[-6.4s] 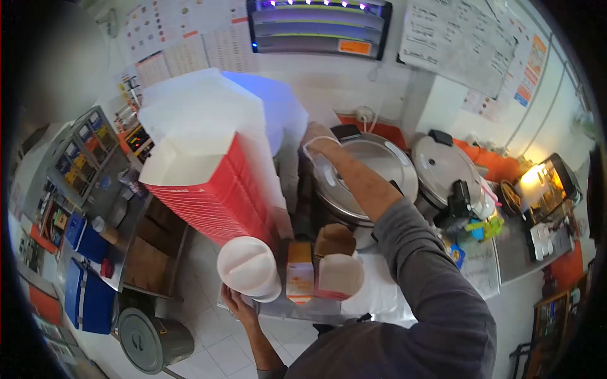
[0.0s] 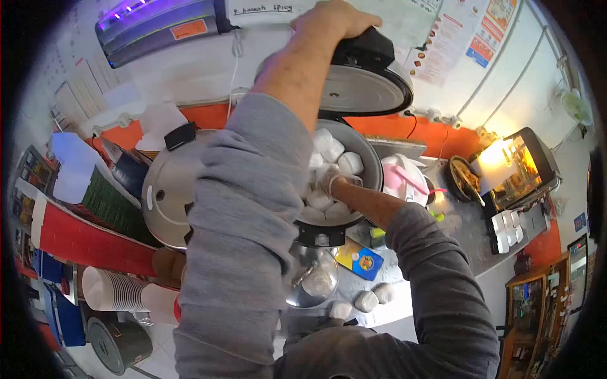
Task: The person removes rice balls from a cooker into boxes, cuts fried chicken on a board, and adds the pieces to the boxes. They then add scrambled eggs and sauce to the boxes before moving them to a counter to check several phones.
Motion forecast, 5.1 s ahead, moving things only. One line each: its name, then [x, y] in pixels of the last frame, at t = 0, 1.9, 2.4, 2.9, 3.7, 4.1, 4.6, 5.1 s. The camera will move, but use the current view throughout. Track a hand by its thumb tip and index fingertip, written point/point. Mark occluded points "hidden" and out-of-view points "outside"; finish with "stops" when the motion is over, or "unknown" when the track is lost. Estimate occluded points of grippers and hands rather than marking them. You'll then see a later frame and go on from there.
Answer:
rice cooker lid: [356, 83] hidden hidden hidden [291, 195] [340, 168] stops
wrapped rice ball: hidden hidden hidden hidden [419, 303] [465, 317] [493, 262] [486, 259]

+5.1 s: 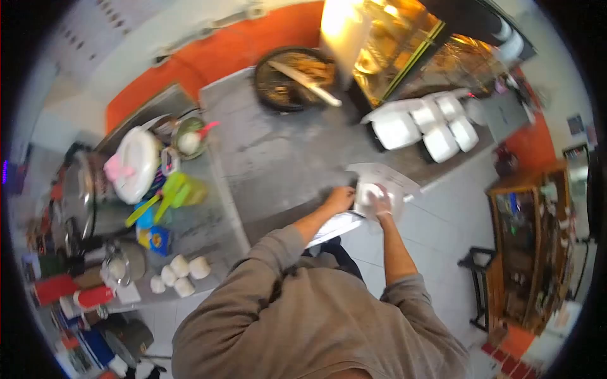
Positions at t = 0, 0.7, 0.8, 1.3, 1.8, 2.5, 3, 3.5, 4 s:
wrapped rice ball: [179, 266] [179, 266] [179, 266] [179, 266] [199, 251] [448, 138] [434, 147] hidden hidden
wrapped rice ball: [199, 268] [199, 268] [197, 269] [242, 213] [406, 123] [385, 134] stops
wrapped rice ball: [184, 287] [184, 287] [184, 287] [184, 287] [184, 287] [184, 287] [184, 287] [184, 287] [240, 238]
wrapped rice ball: [369, 196] hidden hidden hidden [388, 177] stops
white takeaway box: [377, 194] [392, 182] [392, 182] [392, 182] [392, 182] [392, 182] [402, 165] [407, 160] [407, 160]
left hand: [357, 197]/[354, 192] [252, 224]/[235, 224] [216, 250]/[195, 255] [212, 238]/[193, 233] [208, 250]/[190, 252] [425, 168]/[422, 140] [387, 183]/[380, 177] [198, 256]/[178, 269] [227, 256]/[206, 250]
right hand: [368, 194]/[377, 185] [367, 180]/[371, 180] [345, 183]/[348, 182] [233, 212]/[233, 201] [399, 119]/[409, 113] [447, 144]/[444, 131] [432, 146]/[432, 141] [412, 155]/[412, 151] [230, 236]/[229, 229]

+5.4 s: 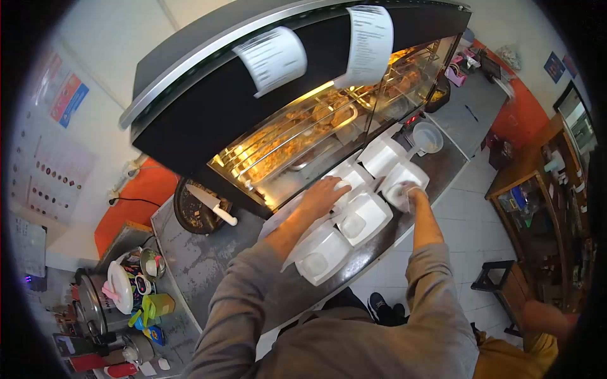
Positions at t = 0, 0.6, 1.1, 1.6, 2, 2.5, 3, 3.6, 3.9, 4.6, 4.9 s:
wrapped rice ball: [163, 364] [163, 364] [163, 364] [163, 360] [186, 346] [361, 177] [341, 148] hidden hidden hidden hidden
white cutting board: [206, 148] [206, 148] [206, 148] [206, 148] [206, 148] [206, 148] [206, 148] [206, 153] [164, 196] [231, 298] [246, 294]
left hand: [332, 203]/[346, 188] [330, 207]/[329, 194] [175, 355]/[168, 360] [169, 361]/[158, 359] [200, 350]/[179, 340] [216, 320]/[198, 302] [180, 206]/[170, 196] [196, 145]/[195, 147] [126, 214]/[136, 213] [204, 334]/[208, 334] [222, 334]/[216, 335]
right hand: [398, 192]/[398, 184] [394, 198]/[400, 191] [222, 320]/[221, 314] [219, 344]/[219, 333] [193, 348]/[196, 332] [365, 178]/[374, 175] [390, 4]/[384, 4] [360, 157]/[364, 148] [337, 223]/[341, 215] [256, 193]/[259, 184] [271, 182]/[275, 169]

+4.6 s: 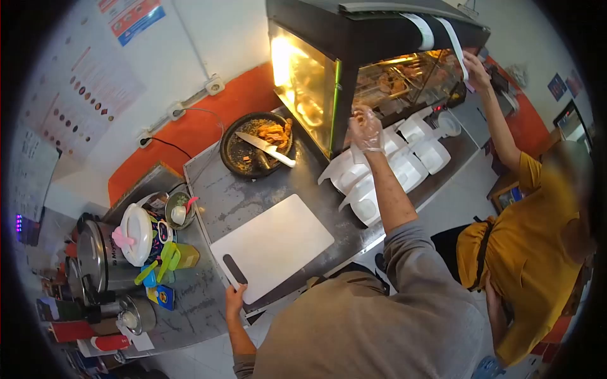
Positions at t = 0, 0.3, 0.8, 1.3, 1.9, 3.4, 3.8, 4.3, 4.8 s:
white cutting board: [272, 247] [282, 248] stops
white-handled knife: [266, 148] [266, 148] [266, 148] [266, 148] [266, 148] [266, 148] [255, 153] [276, 258] [285, 255]
fried chicken piece: hidden hidden hidden hidden [303, 227] [286, 245] stops
fried chicken piece: hidden hidden hidden hidden [317, 221] [301, 219] stops
left hand: [241, 285]/[244, 285] [256, 288]/[247, 292] [270, 279]/[258, 281] [269, 288]/[259, 289] [261, 294]/[254, 296] [262, 305]/[256, 307] [240, 294]/[236, 296] [273, 231]/[265, 227] [277, 227]/[273, 224]
right hand: [354, 116]/[357, 110] [365, 111]/[371, 102] [398, 57]/[408, 50] [396, 41]/[401, 38] [320, 223]/[319, 218] [267, 186]/[260, 177] [271, 168]/[273, 161] [295, 265]/[299, 262] [301, 262]/[303, 258]

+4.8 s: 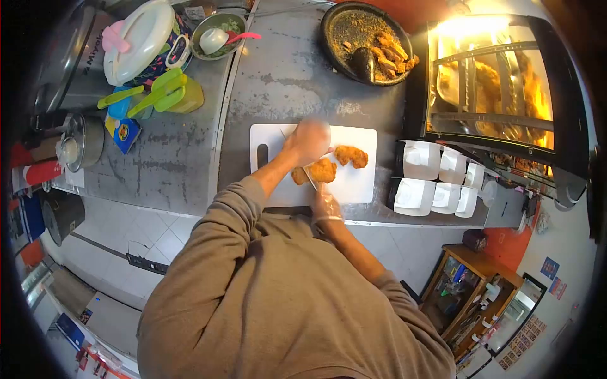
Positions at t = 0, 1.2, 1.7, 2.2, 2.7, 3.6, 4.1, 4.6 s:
white-handled knife: [308, 176] [331, 162] [339, 153] [341, 149] [354, 143] [357, 118] stops
fried chicken piece: [351, 156] [351, 156] [351, 156] [351, 156] [351, 156] [339, 141] [362, 162] [416, 195]
left hand: [331, 147]/[326, 138] [352, 126]/[347, 122] [362, 120]/[356, 117] [370, 117]/[362, 117] [380, 109]/[371, 112] [254, 173]/[252, 177] [262, 194]/[261, 198] [258, 205]/[259, 208]
right hand: [319, 196]/[321, 191] [337, 182]/[339, 179] [346, 174]/[346, 170] [353, 160]/[348, 172] [371, 150]/[361, 165] [334, 139]/[344, 127] [364, 167]/[371, 158] [388, 186]/[401, 179]

